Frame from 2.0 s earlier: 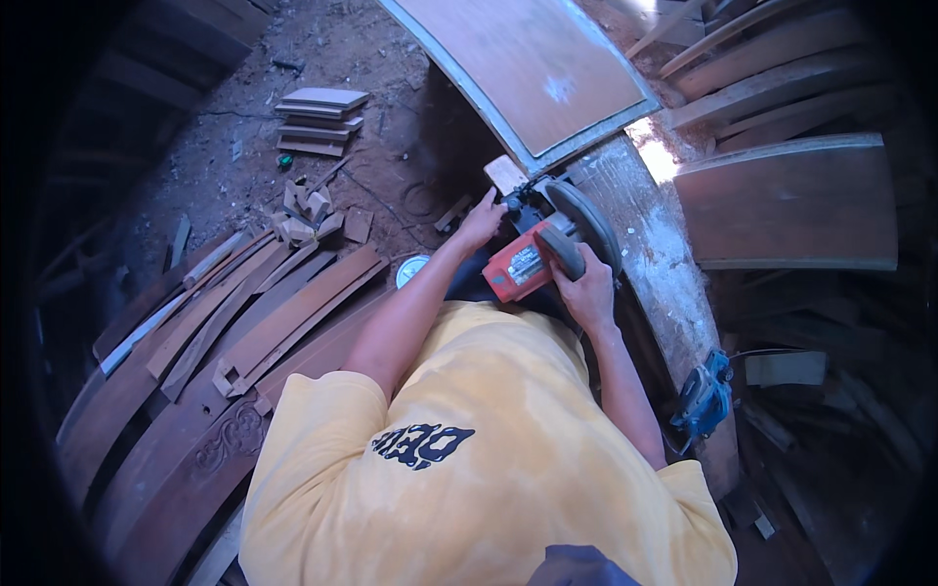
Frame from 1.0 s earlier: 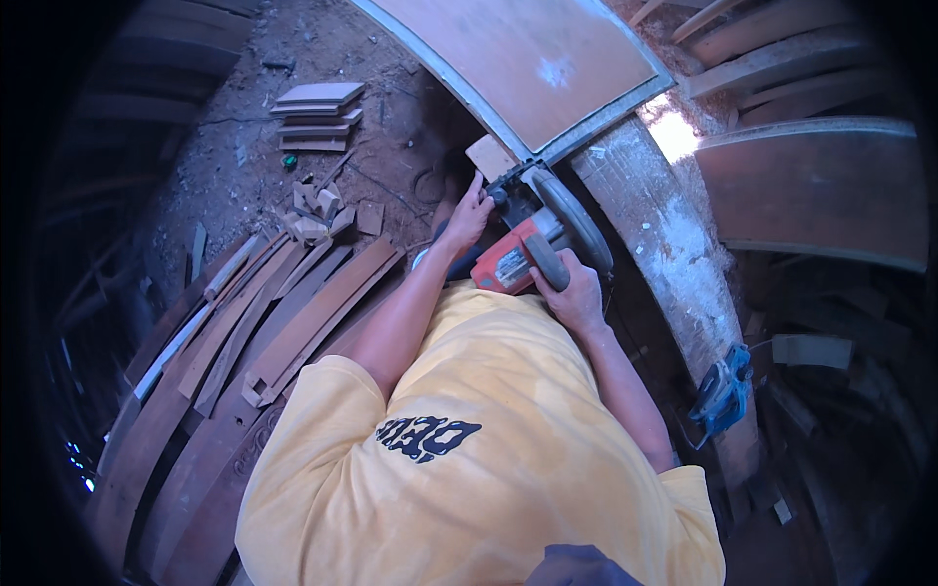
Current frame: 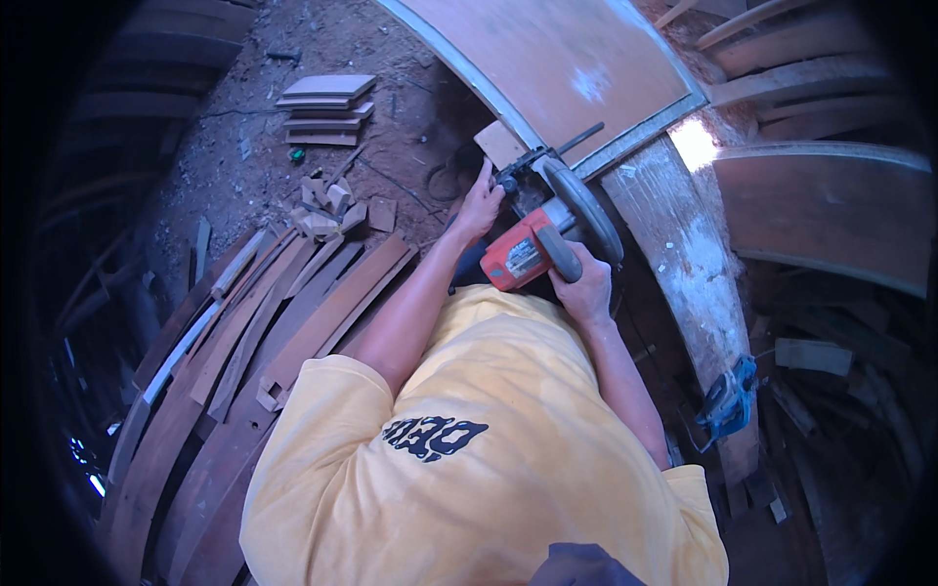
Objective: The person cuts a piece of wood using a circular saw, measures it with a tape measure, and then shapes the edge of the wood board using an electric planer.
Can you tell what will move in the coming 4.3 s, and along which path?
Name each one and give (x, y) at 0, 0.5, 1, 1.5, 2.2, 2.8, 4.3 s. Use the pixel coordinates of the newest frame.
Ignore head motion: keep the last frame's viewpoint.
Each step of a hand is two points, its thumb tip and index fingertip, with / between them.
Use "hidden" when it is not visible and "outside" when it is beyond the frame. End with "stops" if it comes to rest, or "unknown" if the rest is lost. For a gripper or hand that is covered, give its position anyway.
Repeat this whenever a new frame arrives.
red circular saw: (548, 226) (528, 201) (499, 170) (473, 140) (437, 106) (403, 74) (320, 6)
left hand: (505, 187)/(489, 154) (482, 162)/(466, 131) (456, 138)/(444, 111) (435, 113)/(425, 92) (403, 84)/(395, 67) (380, 56)/(374, 44) (306, 5)/outside
right hand: (550, 265)/(559, 243) (530, 238)/(538, 215) (498, 203)/(504, 178) (464, 165)/(471, 141) (422, 125)/(430, 102) (386, 86)/(393, 65) (302, 14)/(310, 1)

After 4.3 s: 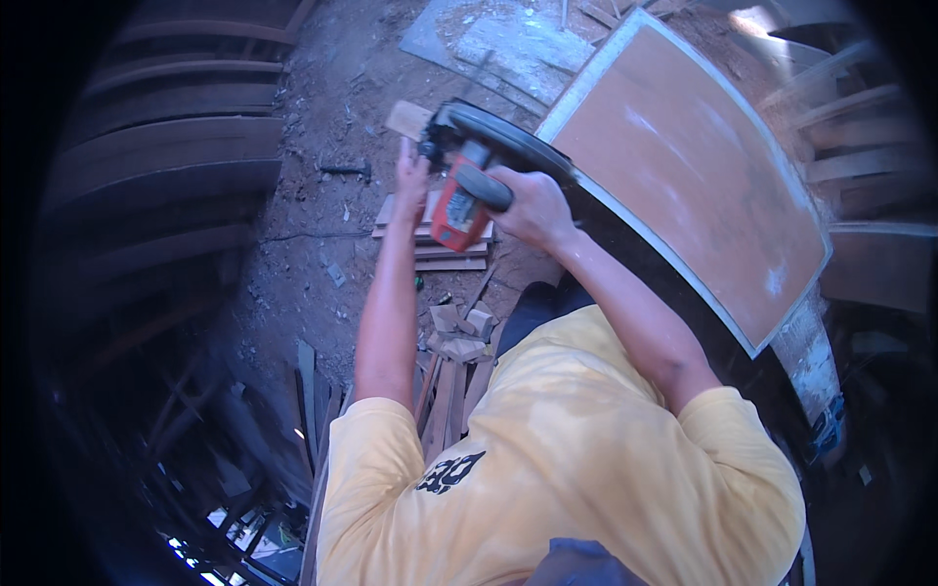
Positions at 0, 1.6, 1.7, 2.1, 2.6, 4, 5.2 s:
red circular saw: (475, 170) (668, 542) (673, 537) (704, 464) (705, 405) hidden hidden
left hand: (430, 154)/(409, 131) (654, 199)/(662, 179) (676, 231)/(696, 212) (676, 302)/(713, 280) (687, 300)/(686, 252) (698, 312)/(699, 292) (514, 386)/(515, 383)
right hand: (485, 206)/(486, 183) (666, 554)/(658, 554) (670, 548)/(663, 549) (703, 469)/(701, 469) (706, 411)/(703, 414) (744, 380)/(748, 371) (542, 130)/(544, 82)

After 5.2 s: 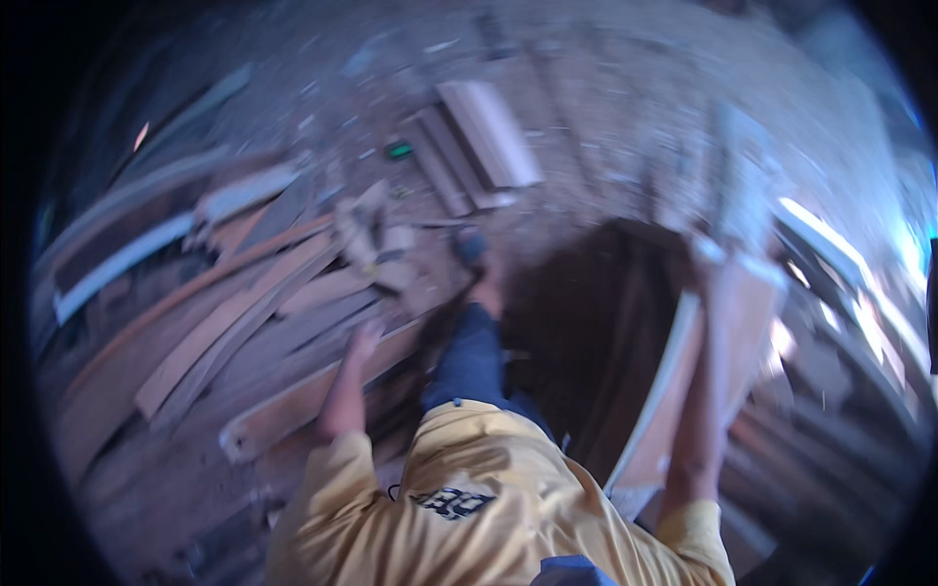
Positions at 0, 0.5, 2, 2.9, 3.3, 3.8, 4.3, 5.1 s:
green tape measure: (399, 149) (399, 149) (623, 319) (627, 330) (647, 340) (650, 347) (654, 351) (684, 368)
left hand: (377, 325)/(375, 322) (407, 161)/(392, 150) (682, 360)/(663, 335) (653, 338)/(621, 337) (671, 344)/(640, 342) (667, 339)/(637, 341) (662, 336)/(633, 342) (668, 335)/(644, 341)
right hand: (695, 234)/(731, 224) (769, 173)/(793, 168) (696, 347)/(687, 350) (749, 343)/(747, 346) (750, 343)/(750, 341) (745, 347)/(745, 343) (742, 343)/(745, 337) (746, 350)/(751, 344)

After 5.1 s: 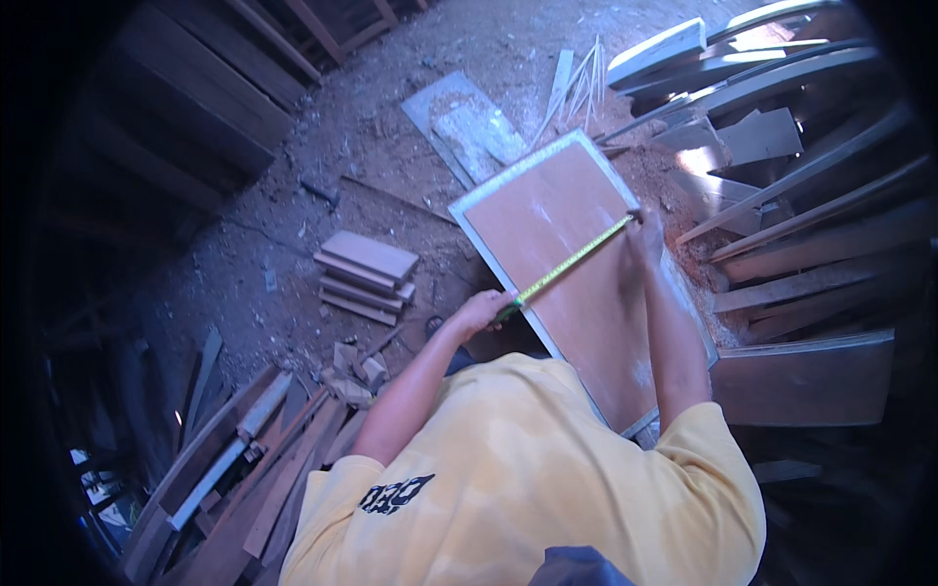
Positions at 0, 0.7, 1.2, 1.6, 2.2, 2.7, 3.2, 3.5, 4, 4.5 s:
wooden panel with pale edges: (583, 271) (583, 271) (583, 271) (583, 271) (583, 271) (583, 271) (588, 291) (599, 295) (595, 321) (599, 331)
green tape measure: (507, 311) (394, 314) (363, 335) (340, 351) (324, 357) (322, 366) (326, 334) stops
left hand: (518, 291)/(513, 311) (397, 305)/(393, 315) (362, 334)/(359, 339) (345, 343)/(343, 345) (327, 360)/(323, 354) (320, 377)/(321, 369) (494, 274)/(495, 274) (513, 258)/(507, 262) (482, 253)/(485, 253) (455, 337)/(451, 337)
right hand: (633, 224)/(635, 214) (573, 337)/(588, 319) (584, 387)/(605, 388) (579, 408)/(601, 408) (551, 446)/(571, 442) (603, 440)/(624, 438) (617, 415)/(654, 424) (613, 420)/(615, 428) (589, 420)/(597, 430) (697, 533)/(706, 544)

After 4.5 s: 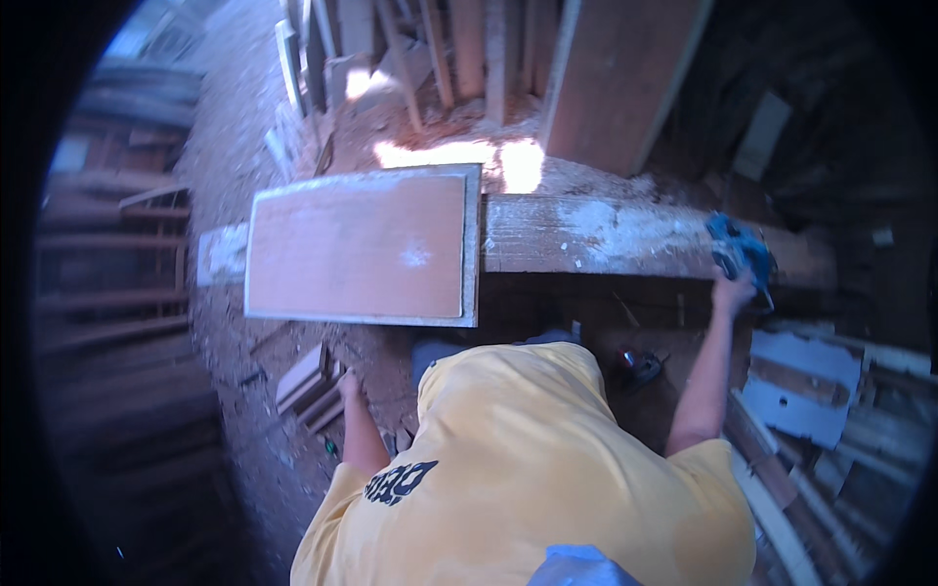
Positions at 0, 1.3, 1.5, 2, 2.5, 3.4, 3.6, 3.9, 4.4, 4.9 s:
wooden panel with pale edges: (363, 246) (363, 246) (363, 246) (363, 246) (361, 240) (337, 228) (312, 226) (273, 247) (249, 249) (215, 254)
blue electric planer: (740, 255) (613, 335) (617, 344) (618, 238) (624, 266) (624, 266) (624, 266) (622, 251) (620, 232) (624, 218)
left hand: (349, 358)/(355, 361) (566, 269)/(539, 268) (589, 284)/(561, 271) (395, 313)/(386, 326) (369, 290)/(378, 289) (292, 242)/(265, 250) (413, 255)/(353, 258) (433, 219)/(368, 240) (348, 224)/(286, 257) (234, 240)/(222, 251)
right hand: (719, 271)/(744, 268) (617, 257)/(597, 234) (612, 222)/(585, 208) (637, 229)/(631, 204) (573, 246)/(554, 201) (472, 235)/(472, 221) (441, 228)/(447, 215) (376, 247)/(385, 225) (606, 223)/(604, 186) (632, 218)/(638, 198)

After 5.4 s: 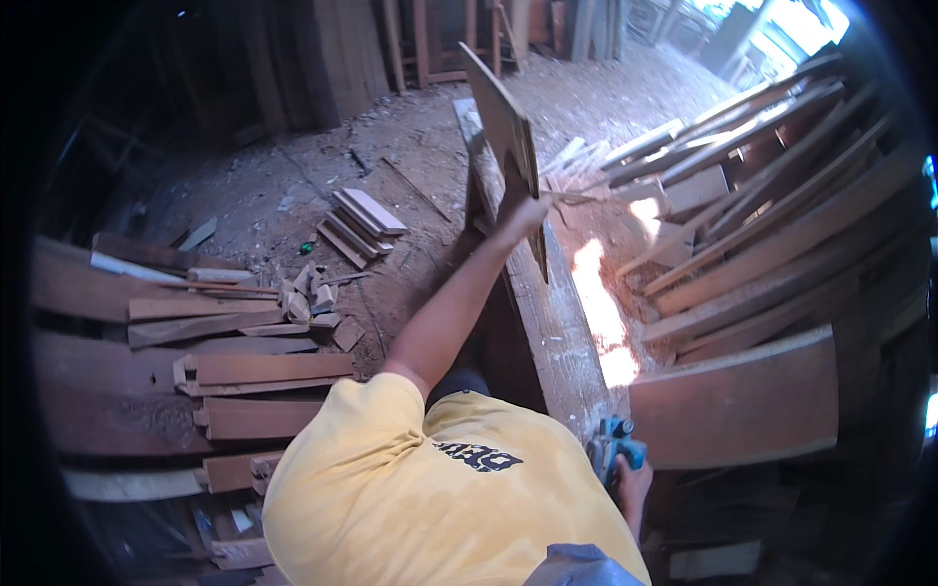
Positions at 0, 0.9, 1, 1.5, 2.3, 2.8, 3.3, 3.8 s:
wooden panel with pale edges: (507, 146) (526, 174) (527, 174) (534, 172) (529, 171) (541, 180) (538, 182) (541, 190)
blue electric planer: (617, 453) (596, 208) (591, 195) (568, 131) (533, 96) (503, 52) (507, 47) (523, 56)
left hand: (546, 195)/(506, 154) (583, 283)/(551, 236) (583, 284)/(553, 236) (583, 291)/(555, 237) (580, 300)/(554, 246) (586, 310)/(569, 263) (578, 308)/(571, 280) (574, 309)/(565, 275)
right hand: (619, 456)/(622, 458) (649, 260)/(659, 236) (645, 244)/(653, 223) (628, 187)/(629, 186) (605, 147)/(607, 147) (561, 75)/(567, 77) (517, 28)/(520, 30) (556, 44)/(561, 44)

